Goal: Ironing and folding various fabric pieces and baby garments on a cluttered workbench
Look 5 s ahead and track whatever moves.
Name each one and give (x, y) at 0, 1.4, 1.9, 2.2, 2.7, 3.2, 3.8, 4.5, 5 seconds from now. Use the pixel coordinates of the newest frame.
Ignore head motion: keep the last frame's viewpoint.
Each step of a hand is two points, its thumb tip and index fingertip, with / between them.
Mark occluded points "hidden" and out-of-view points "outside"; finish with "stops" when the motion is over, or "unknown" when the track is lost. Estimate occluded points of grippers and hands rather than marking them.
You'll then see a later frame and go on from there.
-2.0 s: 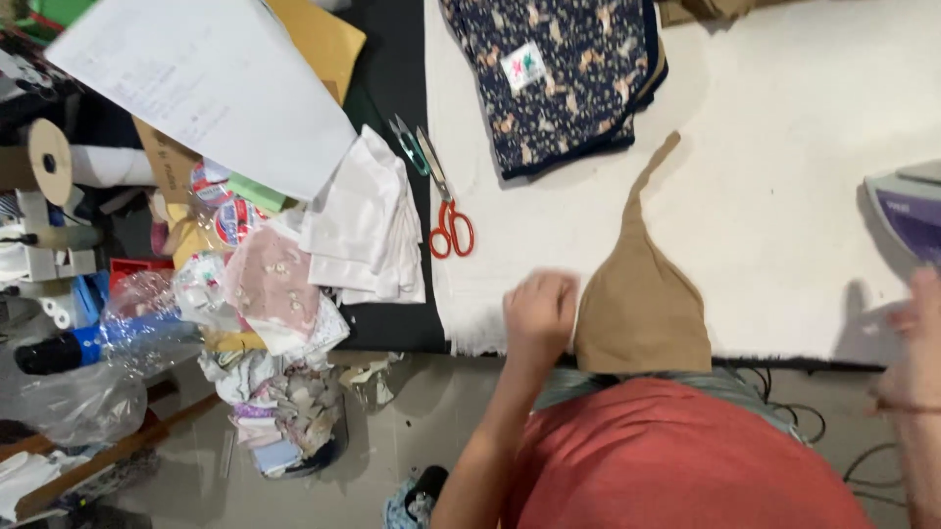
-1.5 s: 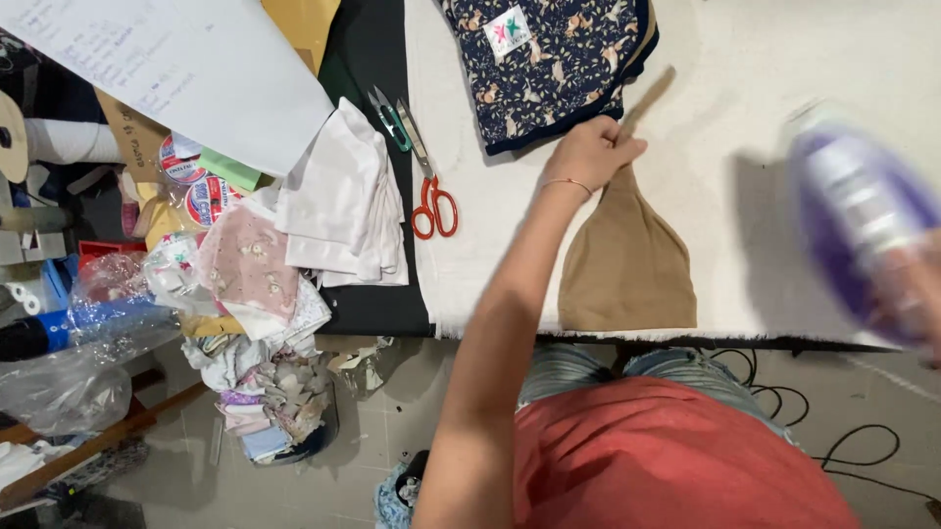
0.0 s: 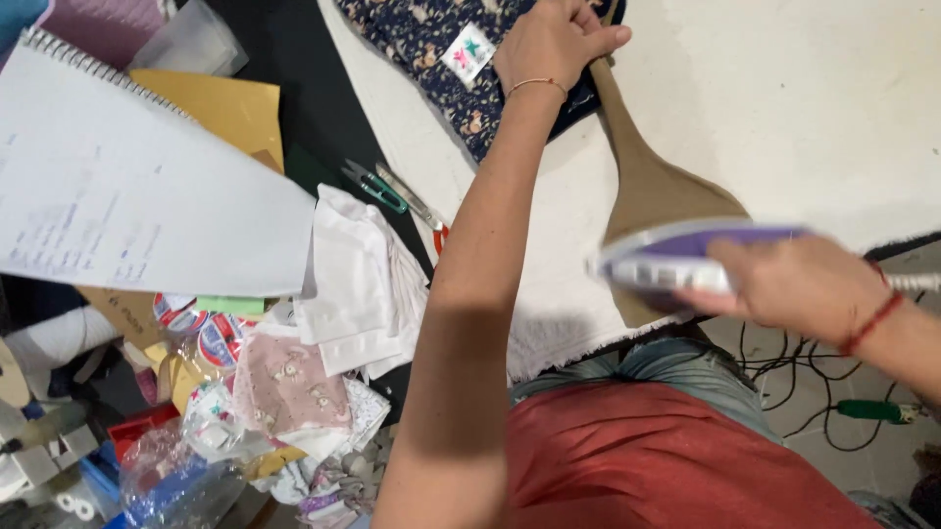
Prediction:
tan knot-top baby hat: (665, 203) (700, 200) (739, 212) (879, 235) outside (813, 286) (833, 280) (830, 352) (784, 302)
purple and white iron: (691, 264) (730, 268) outside outside outside stops
left hand: (624, 34)/(587, 48) (637, 15)/(594, 33) (656, 21)/(635, 4) (827, 31)/(784, 16) outside (714, 209)/(747, 201) (779, 268)/(811, 241) (829, 316)/(769, 268) (774, 283)/(722, 217)
right hand: (688, 291)/(708, 265) (724, 295)/(748, 270) outside outside outside (869, 216)/(861, 237) (786, 207)/(780, 197) (792, 264)/(820, 248) (765, 226)/(756, 224)

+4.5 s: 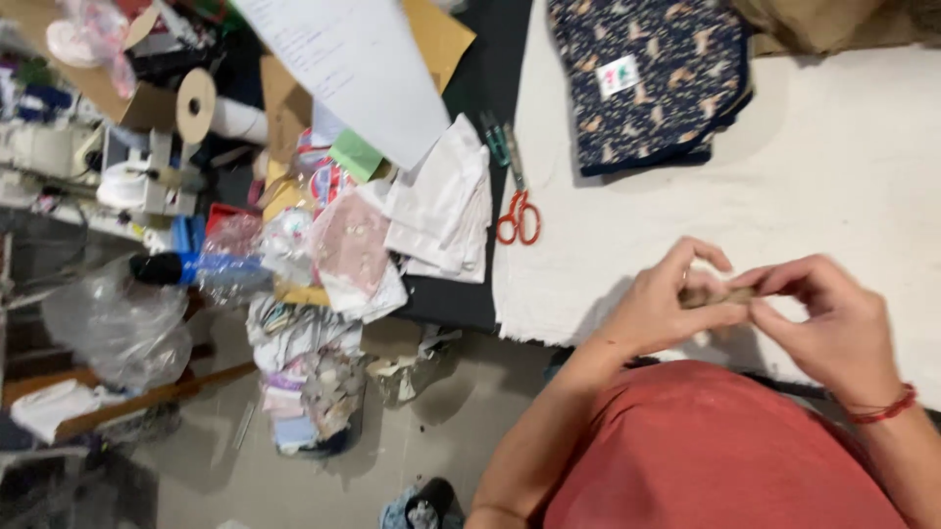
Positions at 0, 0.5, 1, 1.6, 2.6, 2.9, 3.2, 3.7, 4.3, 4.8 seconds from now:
tan knot-top baby hat: (718, 297) (715, 244) (723, 138) (784, 9) outside stops
navy animal-print blanket: (650, 81) (650, 81) (650, 81) (650, 81) (748, 117) (829, 159) (748, 214) (753, 211) (685, 204) (686, 204)
left hand: (740, 314)/(722, 276) (721, 291)/(712, 239) (699, 223)/(710, 180) (664, 30)/(653, 17) (668, 113)/(642, 76) (706, 243)/(677, 212) (620, 305)/(643, 316) (720, 312)/(709, 293) (550, 291)/(534, 269) (544, 266)/(534, 269)
right hand: (745, 301)/(767, 295) (740, 267)/(736, 265) (746, 206)/(738, 210) (808, 84)/(809, 71) (824, 141)/(843, 92) outside/(887, 264) (821, 374)/(789, 356) (786, 329)/(783, 330) (771, 366)/(786, 383) (767, 369)/(787, 372)

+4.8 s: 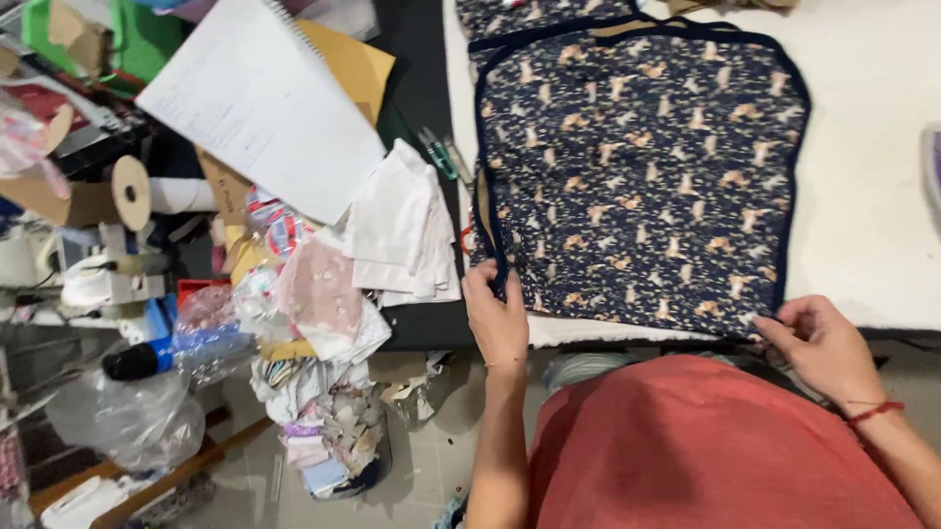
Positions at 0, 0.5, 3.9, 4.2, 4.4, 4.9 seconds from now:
purple and white iron: (932, 169) (932, 169) (932, 169) outside (876, 245) (747, 192)
navy animal-print blanket: (640, 179) (622, 185) (713, 223) (708, 221) (690, 226) (682, 239)
left hand: (512, 274)/(503, 279) (729, 317)/(755, 313) (557, 282)/(539, 260) (590, 141)/(550, 146) (578, 107)/(542, 122) (547, 98)/(531, 106)
right hand: (761, 321)/(781, 320) (782, 308)/(763, 313) outside outside (904, 263)/(940, 235) (755, 204)/(785, 181)

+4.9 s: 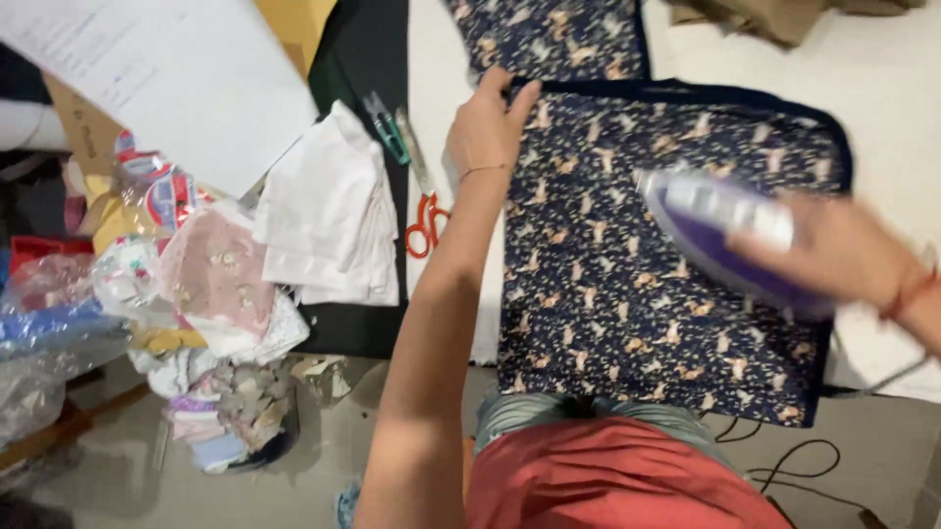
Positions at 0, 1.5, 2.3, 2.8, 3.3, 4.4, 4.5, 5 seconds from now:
purple and white iron: (735, 238) (619, 303) (911, 380) outside stops
navy animal-print blanket: (654, 272) (669, 215) (672, 259) (766, 231) (749, 169) (703, 267) (753, 276) (767, 258)
left hand: (533, 82)/(510, 86) (494, 365)/(500, 374) (496, 411)/(529, 380) (603, 240)/(593, 239) (563, 100)/(550, 86) (590, 324)/(564, 273) (681, 339)/(665, 283) (803, 303)/(825, 273)
right hand: (735, 247)/(761, 224) (597, 340)/(599, 316) (847, 396)/(875, 388) unknown

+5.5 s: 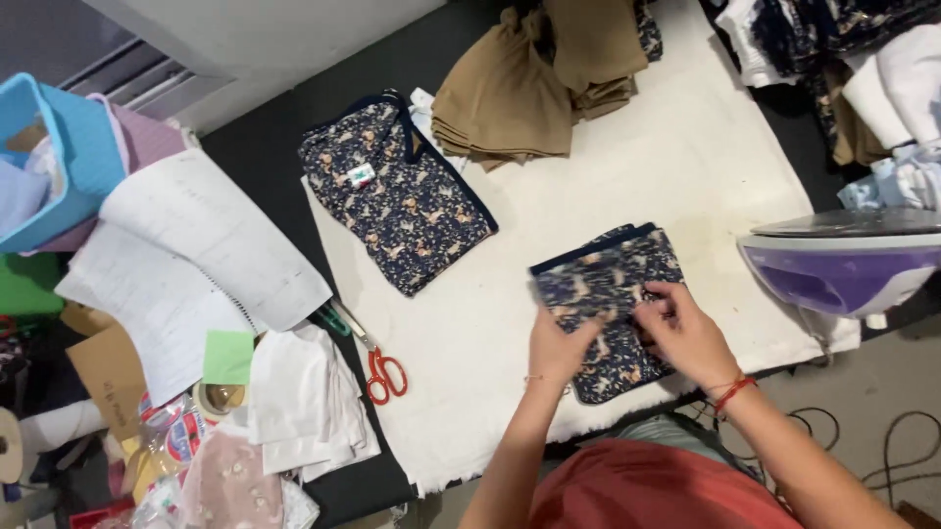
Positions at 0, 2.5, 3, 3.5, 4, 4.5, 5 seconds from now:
navy animal-print blanket: (397, 194) hidden hidden (578, 338) (564, 336) (561, 319) (566, 328)

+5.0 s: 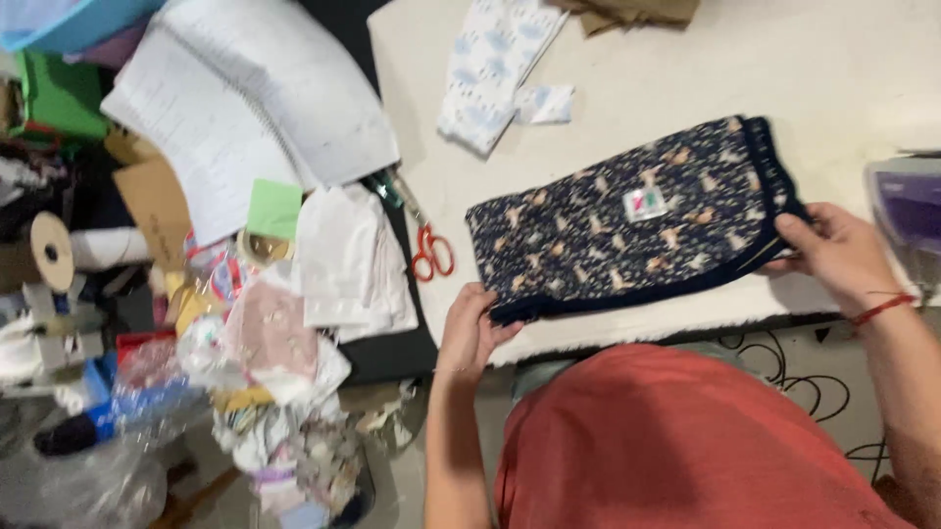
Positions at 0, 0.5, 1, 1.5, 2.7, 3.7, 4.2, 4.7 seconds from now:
navy animal-print blanket: (632, 223) (623, 222) (636, 209) (600, 153) (602, 165) (534, 190) (588, 133) (609, 157)
left hand: (494, 294)/(479, 301) (537, 289)/(530, 287) (503, 211)/(503, 227) (559, 309)/(547, 270) (489, 334)/(490, 326) (292, 274)/(287, 256) (663, 166)/(640, 86) (539, 320)/(525, 300)
right hand: (782, 221)/(784, 222) (736, 245)/(776, 219) (786, 168)/(822, 113) (748, 227)/(772, 202) (764, 233)/(767, 241) (562, 255)/(549, 236) (836, 167)/(761, 190) (772, 190)/(785, 161)

